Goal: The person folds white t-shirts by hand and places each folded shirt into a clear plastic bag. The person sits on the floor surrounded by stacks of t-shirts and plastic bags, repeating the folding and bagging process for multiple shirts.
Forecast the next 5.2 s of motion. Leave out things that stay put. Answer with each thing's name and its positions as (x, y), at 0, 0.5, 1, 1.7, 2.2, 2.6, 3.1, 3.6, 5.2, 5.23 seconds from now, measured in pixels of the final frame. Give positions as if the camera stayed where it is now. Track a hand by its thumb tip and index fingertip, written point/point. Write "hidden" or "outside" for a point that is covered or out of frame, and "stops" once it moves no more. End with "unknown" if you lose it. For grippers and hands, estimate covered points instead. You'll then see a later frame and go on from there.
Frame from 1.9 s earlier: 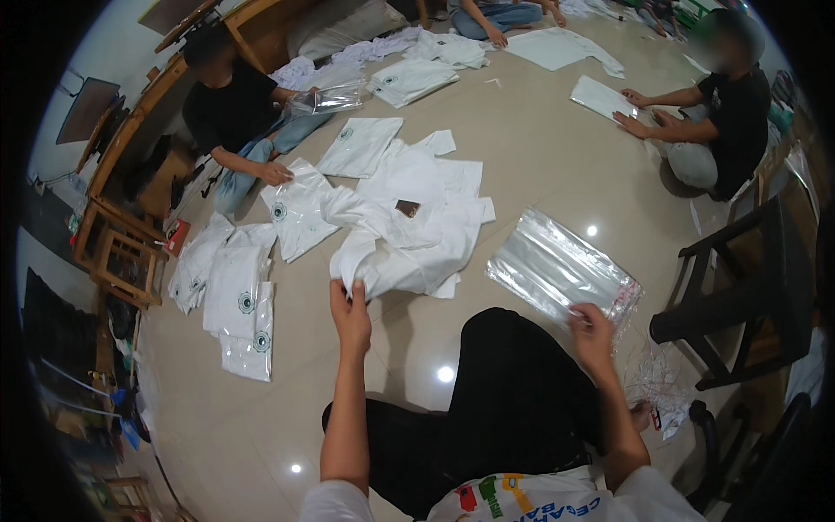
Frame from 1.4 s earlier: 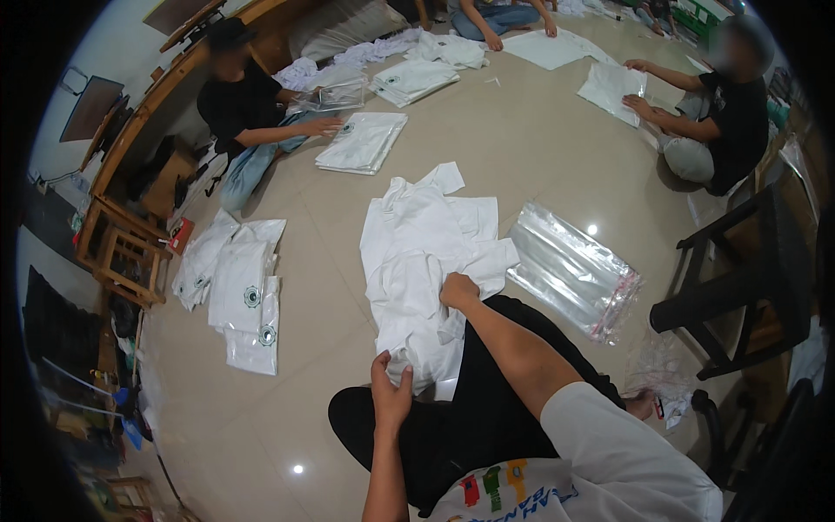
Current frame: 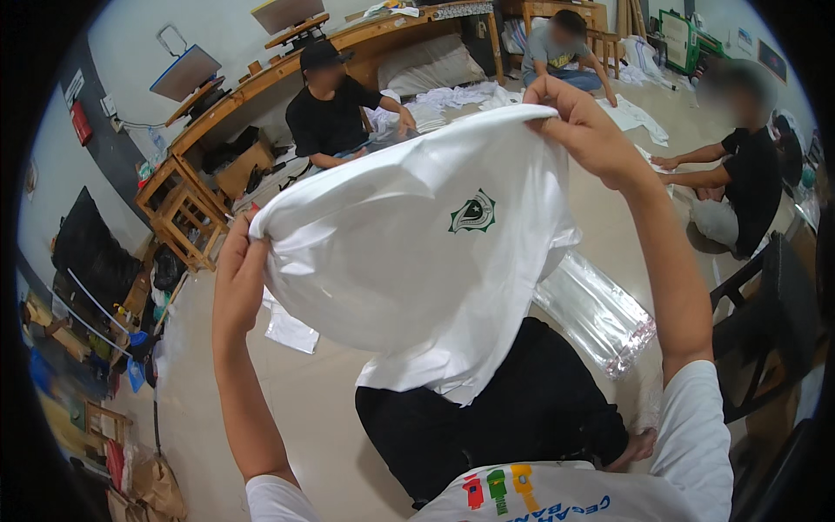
white t-shirt with green emblem: (424, 248) (415, 230) (389, 212) (391, 191) (470, 371) (501, 351) (429, 368) (387, 342) (391, 176) (394, 177)
left hand: (264, 235)/(273, 216) (255, 241)/(244, 219) (177, 155)/(183, 156) (169, 235)/(154, 238) (282, 401)/(279, 388) (400, 365)/(401, 355) (311, 341)/(320, 329) (199, 324)/(217, 286) (128, 130)/(137, 134) (133, 132)/(141, 136)
right hand: (536, 124)/(522, 113) (551, 71)/(539, 79) (538, 39)/(537, 32) (577, 56)/(575, 65) (558, 282)/(548, 278) (400, 329)/(414, 312) (495, 371)/(496, 335) (465, 306)/(497, 271) (607, 58)/(595, 59) (602, 58)/(590, 60)

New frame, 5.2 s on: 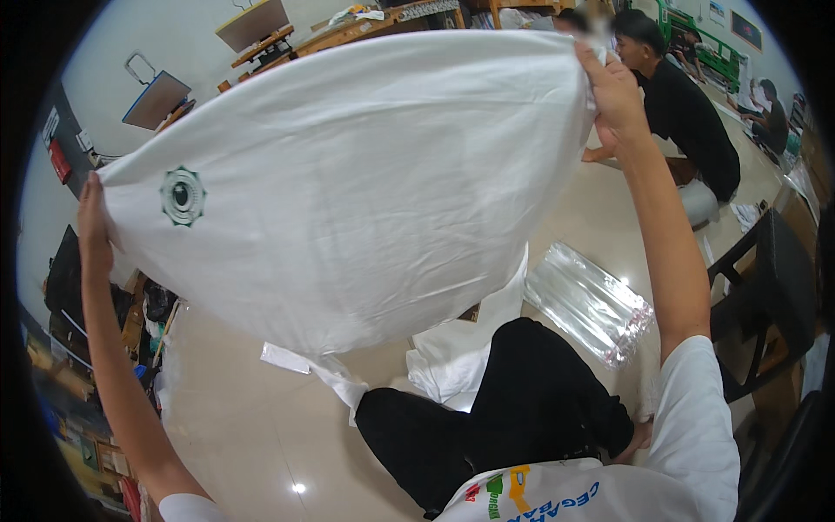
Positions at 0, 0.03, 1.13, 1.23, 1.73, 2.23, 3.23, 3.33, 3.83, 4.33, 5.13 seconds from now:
white t-shirt with green emblem: (359, 196) (362, 195) (399, 276) (425, 322) (475, 411) (483, 415) (476, 412) (473, 414) (467, 420) (478, 414) (484, 416)
left hand: (94, 174)/(103, 176) (98, 175)/(108, 177) (196, 302)/(203, 300) (222, 366)/(229, 363) (325, 492)/(330, 510) (334, 494)/(338, 506) (382, 365)/(371, 372) (377, 357)/(372, 362) (411, 377)/(415, 343) (395, 486)/(389, 464) (383, 516)/(379, 516)
right hand: (579, 46)/(565, 48) (573, 46)/(560, 49) (557, 134)/(559, 151) (586, 189)/(587, 204) (620, 330)/(631, 338) (631, 342)/(640, 348) (608, 359)/(618, 340) (604, 356)/(612, 338) (427, 388)/(429, 333) (566, 365)/(556, 358) (605, 381)/(597, 368)

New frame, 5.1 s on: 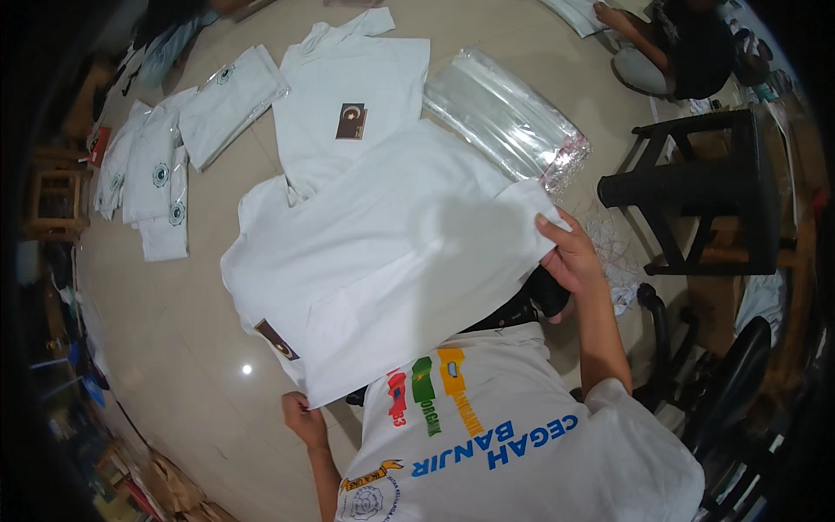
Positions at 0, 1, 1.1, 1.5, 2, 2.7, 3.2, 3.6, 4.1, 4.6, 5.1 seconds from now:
white t-shirt with green emblem: (385, 261) (367, 261) (365, 259) (370, 254) (371, 250) (372, 255) (356, 251) (374, 276) (368, 284) stops
left hand: (308, 401)/(304, 404) (303, 366)/(294, 359) (307, 349)/(301, 346) (306, 338)/(295, 329) (319, 319)/(298, 293) (221, 233)/(228, 237) (194, 269)/(198, 260) (239, 333)/(250, 334) (214, 265)/(226, 276) (239, 371)/(249, 361) (289, 388)/(295, 382)
right hand: (542, 219)/(529, 201) (522, 202)/(521, 212) (520, 196)/(520, 209) (510, 199)/(516, 202) (504, 185)/(506, 181) (414, 119)/(430, 121) (498, 102)/(500, 97) (527, 176)/(515, 168) (261, 240)/(273, 221) (288, 336)/(274, 304) (338, 377)/(326, 366)

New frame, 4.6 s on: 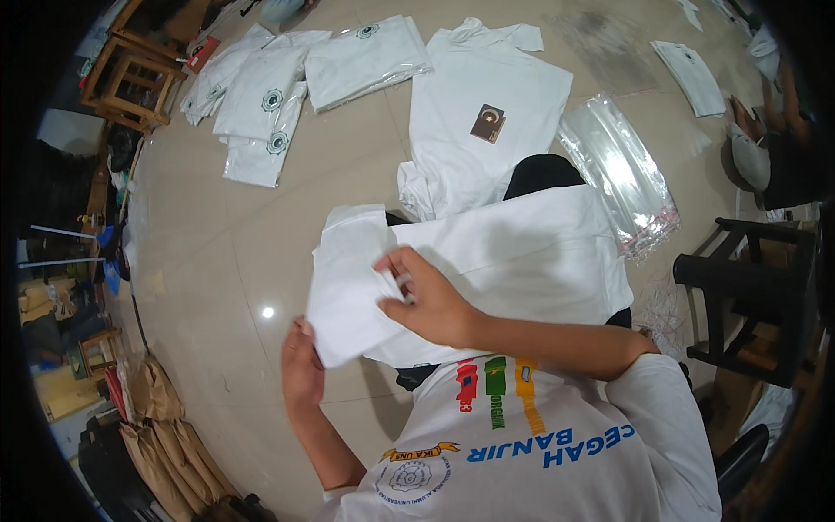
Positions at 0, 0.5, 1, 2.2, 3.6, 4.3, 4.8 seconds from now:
left hand: (306, 318)/(319, 312) (348, 351)/(354, 347) (319, 264)/(312, 260) (325, 250)/(321, 226) (350, 244)/(350, 233) (371, 247)/(372, 223) (380, 226)/(377, 219)
right hand: (381, 303)/(379, 267) (412, 357)/(405, 343) (421, 228)/(417, 217) (375, 241)/(369, 216) (387, 236)/(405, 232) (397, 254)/(398, 236) (419, 331)/(418, 321)

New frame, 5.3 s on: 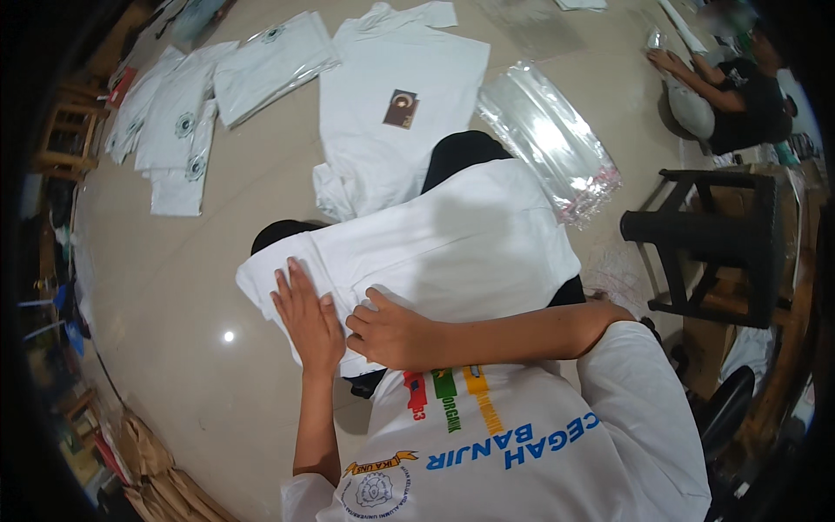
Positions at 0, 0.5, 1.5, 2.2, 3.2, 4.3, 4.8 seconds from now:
white t-shirt with green emblem: (417, 268) (455, 256) (473, 244) (441, 261) (343, 219) (310, 237) (491, 231)
left hand: (325, 294)/(301, 262) (376, 243)/(368, 208) (515, 163)/(514, 167) (535, 177)/(528, 159) (280, 107)/(286, 87) (232, 262)/(222, 263) (409, 141)/(397, 141)
right hand: (371, 355)/(365, 340) (560, 277)/(565, 293) (551, 273)/(547, 260) (557, 288)/(559, 269) (475, 135)/(469, 104) (417, 209)/(396, 179) (554, 147)/(544, 157)

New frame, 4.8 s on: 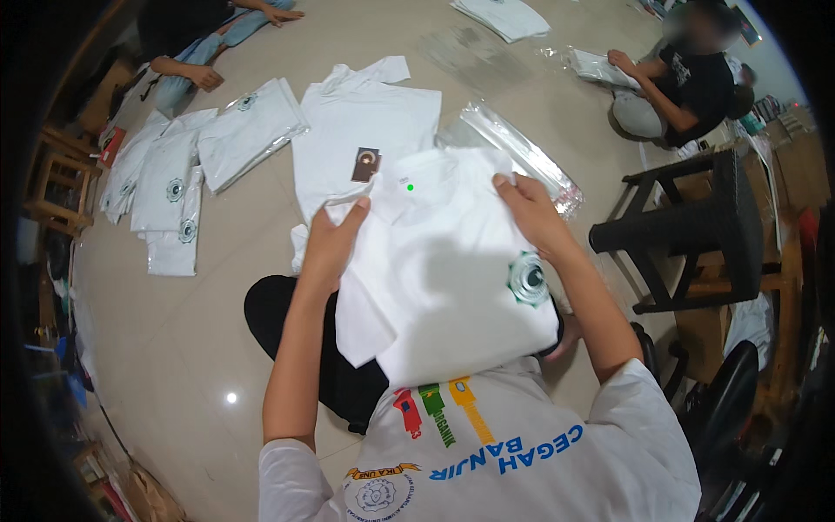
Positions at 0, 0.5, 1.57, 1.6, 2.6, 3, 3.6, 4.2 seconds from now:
white t-shirt with green emblem: (450, 268) (442, 278) (448, 287) (448, 288) (446, 282) (445, 289) (448, 285) (464, 278)
left hand: (366, 199)/(359, 199) (400, 341)/(382, 339) (368, 224)/(366, 239) (368, 224)/(368, 240) (378, 259)/(377, 267) (378, 259)/(379, 276) (378, 288)/(367, 291) (417, 304)/(404, 259)
right hand: (495, 181)/(491, 192) (515, 292)/(517, 300) (488, 199)/(497, 210) (489, 198)/(496, 208) (509, 227)/(518, 223) (507, 287)/(514, 305) (510, 279)/(518, 275) (500, 242)/(488, 249)

